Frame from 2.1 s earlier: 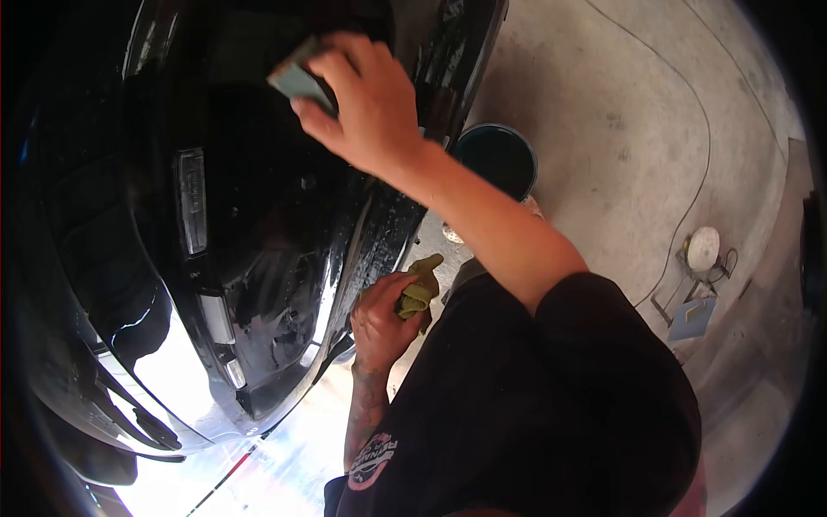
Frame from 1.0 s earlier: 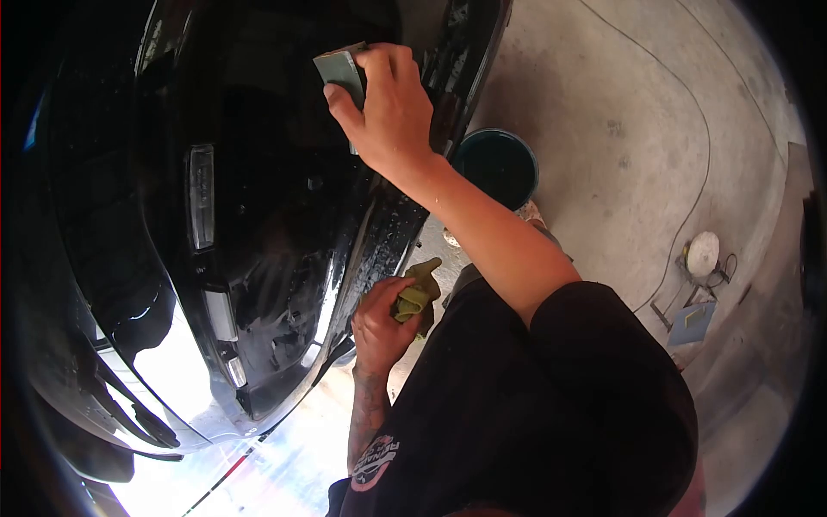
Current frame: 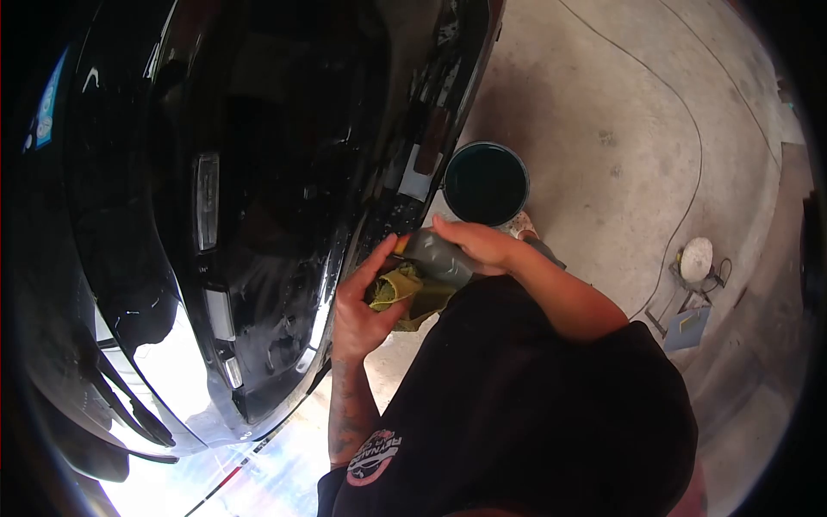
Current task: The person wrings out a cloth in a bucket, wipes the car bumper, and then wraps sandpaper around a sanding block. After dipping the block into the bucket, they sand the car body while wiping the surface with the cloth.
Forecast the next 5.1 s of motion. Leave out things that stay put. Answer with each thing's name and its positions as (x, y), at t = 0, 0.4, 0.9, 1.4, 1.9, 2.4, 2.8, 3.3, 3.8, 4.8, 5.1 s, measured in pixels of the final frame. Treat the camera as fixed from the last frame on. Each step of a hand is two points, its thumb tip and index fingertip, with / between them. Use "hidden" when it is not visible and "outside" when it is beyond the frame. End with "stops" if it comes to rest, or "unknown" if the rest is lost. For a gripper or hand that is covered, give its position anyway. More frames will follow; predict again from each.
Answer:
yellow-green cloth: (403, 292) (399, 293) (405, 306) (411, 303) (416, 312) (415, 311) (423, 318) (403, 305) (410, 303) (409, 387) (411, 412)
green sanding block: (437, 258) (430, 246) (322, 25) (388, 151) (388, 50) (341, 194) (536, 201) (421, 259) (411, 262) (399, 366) (401, 394)
gray sandpaper with yellow backing: (434, 258) (430, 273) (427, 269) (434, 268) (436, 275) (432, 276) (438, 281) (416, 260) (405, 266) (404, 374) (406, 398)
left hand: (404, 295)/(387, 235) (406, 294)/(396, 265) (409, 306)/(400, 285) (417, 303)/(407, 283) (422, 311)/(410, 291) (420, 313)/(408, 294) (429, 318)/(418, 298) (415, 304)/(393, 272) (413, 294)/(374, 250) (411, 385)/(381, 355) (409, 412)/(387, 379)
right hand: (425, 229)/(401, 241) (439, 234)/(418, 236) (359, 44)/(333, 7) (411, 170)/(393, 142) (399, 75)/(389, 39) (376, 199)/(347, 174) (535, 198)/(526, 188) (423, 277)/(403, 245) (414, 276)/(396, 248) (408, 376)/(390, 356) (412, 402)/(394, 388)

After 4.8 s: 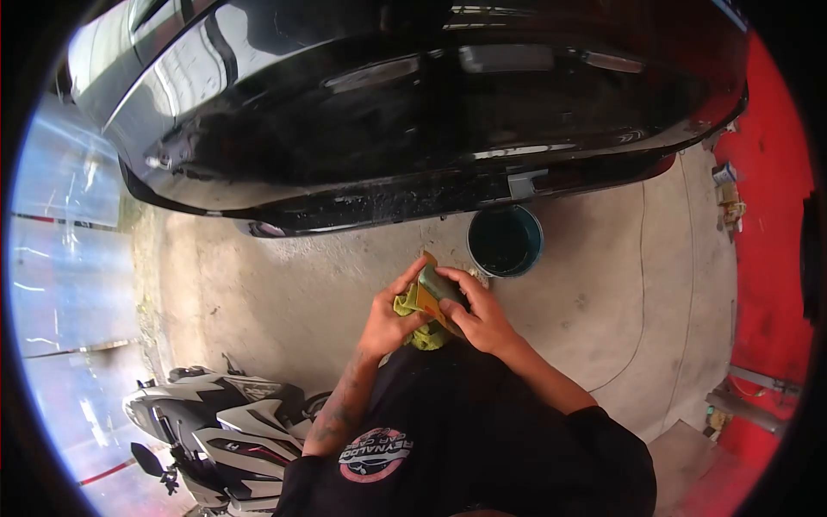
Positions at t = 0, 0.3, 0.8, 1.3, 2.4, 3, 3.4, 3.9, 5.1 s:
yellow-green cloth: (419, 318) (372, 347) (375, 357) (408, 347) (421, 342) (412, 348) (412, 350) (409, 353) (479, 271)
green sanding block: (439, 288) (390, 319) (391, 337) (427, 336) (444, 326) (430, 342) (430, 345) (423, 344) (516, 298)
gray sandpaper with yellow backing: (433, 300) (389, 327) (394, 337) (429, 337) (445, 327) (432, 340) (430, 343) (423, 343) (516, 298)
left hand: (429, 317)/(421, 262) (381, 345)/(378, 291) (382, 349)/(389, 313) (418, 342)/(417, 321) (427, 334)/(426, 314) (419, 336)/(420, 319) (419, 337)/(418, 323) (416, 338)/(417, 324) (488, 269)/(488, 257)
right hand: (440, 305)/(438, 271) (395, 336)/(389, 305) (396, 349)/(391, 323) (426, 348)/(423, 323) (436, 335)/(442, 317) (434, 337)/(430, 327) (433, 347)/(427, 327) (427, 353)/(424, 328) (519, 292)/(519, 285)

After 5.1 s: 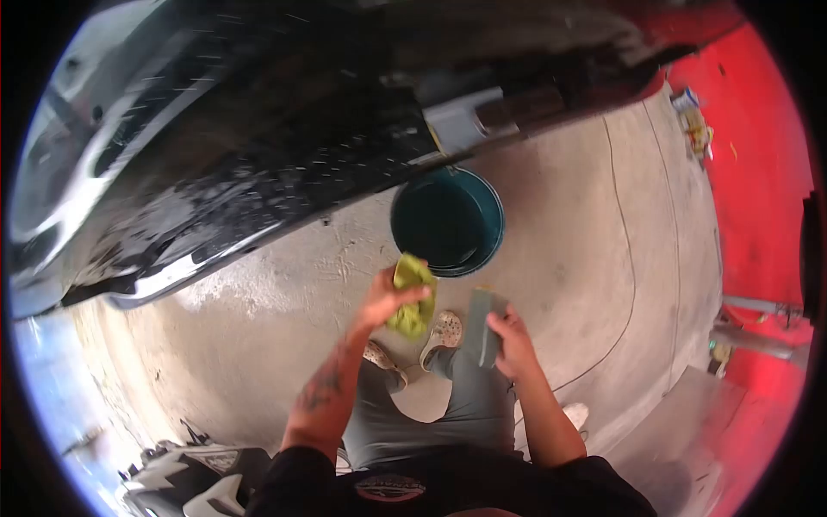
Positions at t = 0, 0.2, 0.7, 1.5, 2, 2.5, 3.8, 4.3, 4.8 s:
yellow-green cloth: (412, 295) (433, 248) (431, 254) hidden hidden hidden hidden hidden hidden
green sanding block: (485, 327) (526, 313) (530, 338) (210, 382) (287, 474) (76, 351) hidden hidden hidden
gray sandpaper with yellow backing: (485, 327) (526, 313) (530, 338) (210, 382) (287, 474) (74, 347) hidden hidden hidden
left hand: (426, 290)/(423, 266) (447, 240)/(439, 223) (445, 259)/(437, 247) unknown
right hand: (488, 318)/(485, 301) (538, 309)/(535, 293) (548, 330)/(538, 315) (195, 368)/(201, 318) (281, 468)/(310, 427) (82, 365)/(65, 330) unknown

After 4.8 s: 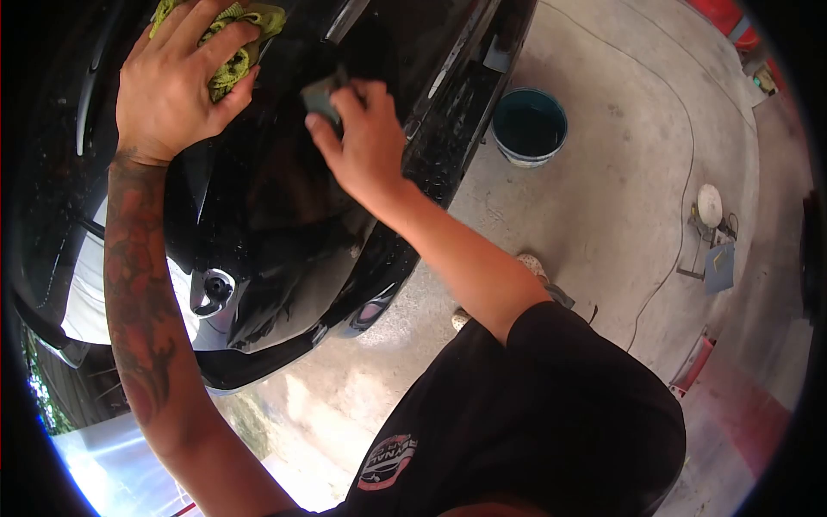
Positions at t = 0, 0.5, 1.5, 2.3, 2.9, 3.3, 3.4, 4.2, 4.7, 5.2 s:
green sanding block: (329, 101) (350, 71) (369, 97) (387, 83) (379, 152) (376, 161) (377, 158) (410, 98) (409, 97) (390, 133)
gray sandpaper with yellow backing: (327, 98) (349, 68) (366, 95) (385, 81) (376, 149) (374, 158) (375, 156) (409, 96) (408, 95) (389, 130)
right hand: (313, 125)/(329, 104) (340, 87)/(356, 66) (358, 106)/(373, 85) (378, 102)/(391, 81) (371, 163)/(388, 141) (372, 165)/(390, 143) (372, 167)/(391, 144) (397, 109)/(418, 98) (396, 112)/(416, 95) (384, 136)/(403, 117)

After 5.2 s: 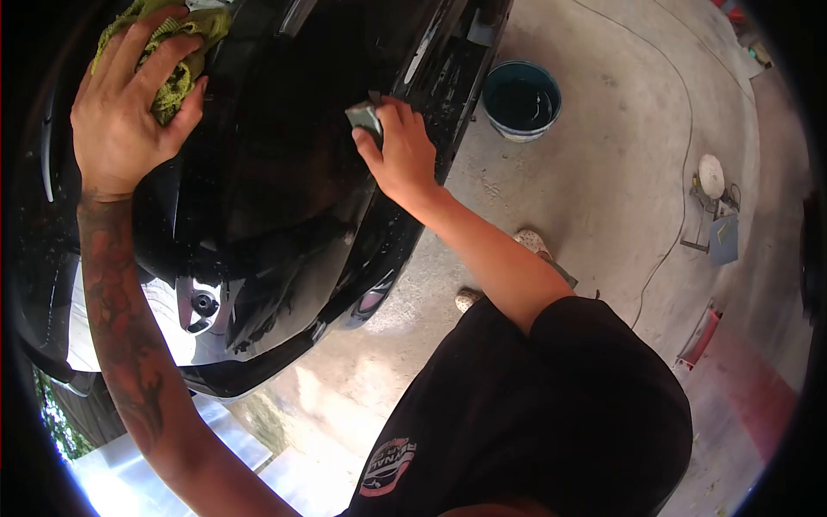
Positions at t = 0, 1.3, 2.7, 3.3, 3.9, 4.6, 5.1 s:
yellow-green cloth: (173, 54) (173, 61) (170, 84) (169, 83) (169, 80) (172, 70) hidden
green sanding block: (367, 121) (363, 148) (294, 130) (315, 132) (282, 122) (294, 97) (301, 126)
gray sandpaper with yellow backing: (366, 119) (360, 146) (297, 120) (319, 123) (280, 120) (291, 92) (300, 122)
left hand: (178, 73)/(188, 40) (179, 71)/(190, 36) (185, 87)/(184, 49) (183, 84)/(180, 50) (193, 85)/(188, 48) (181, 73)/(184, 41) unknown
right hand: (360, 126)/(379, 103) (356, 156)/(372, 132) (313, 156)/(303, 137) (323, 156)/(314, 135) (277, 144)/(286, 116) (280, 115)/(302, 86) (294, 137)/(310, 108)

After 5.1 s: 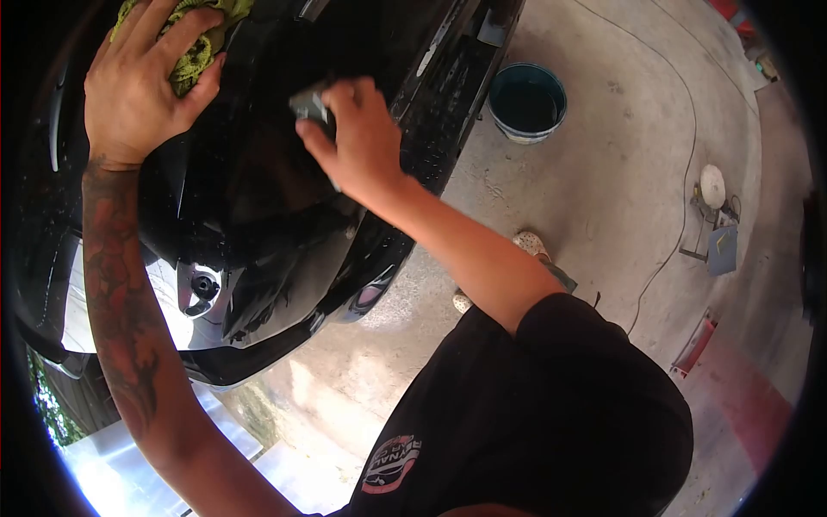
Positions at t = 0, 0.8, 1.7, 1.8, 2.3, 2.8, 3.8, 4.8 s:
green sanding block: (314, 111) (326, 106) (353, 128) (355, 127) (367, 111) (388, 88) (372, 128) (372, 65)
gray sandpaper with yellow backing: (313, 107) (323, 102) (352, 125) (354, 125) (365, 108) (387, 86) (369, 125) (370, 62)
right hand: (306, 121)/(324, 93) (315, 118)/(339, 91) (346, 137)/(363, 115) (347, 134)/(366, 112) (359, 120)/(378, 100) (376, 100)/(398, 86) (361, 141)/(381, 123) (364, 86)/(380, 61)

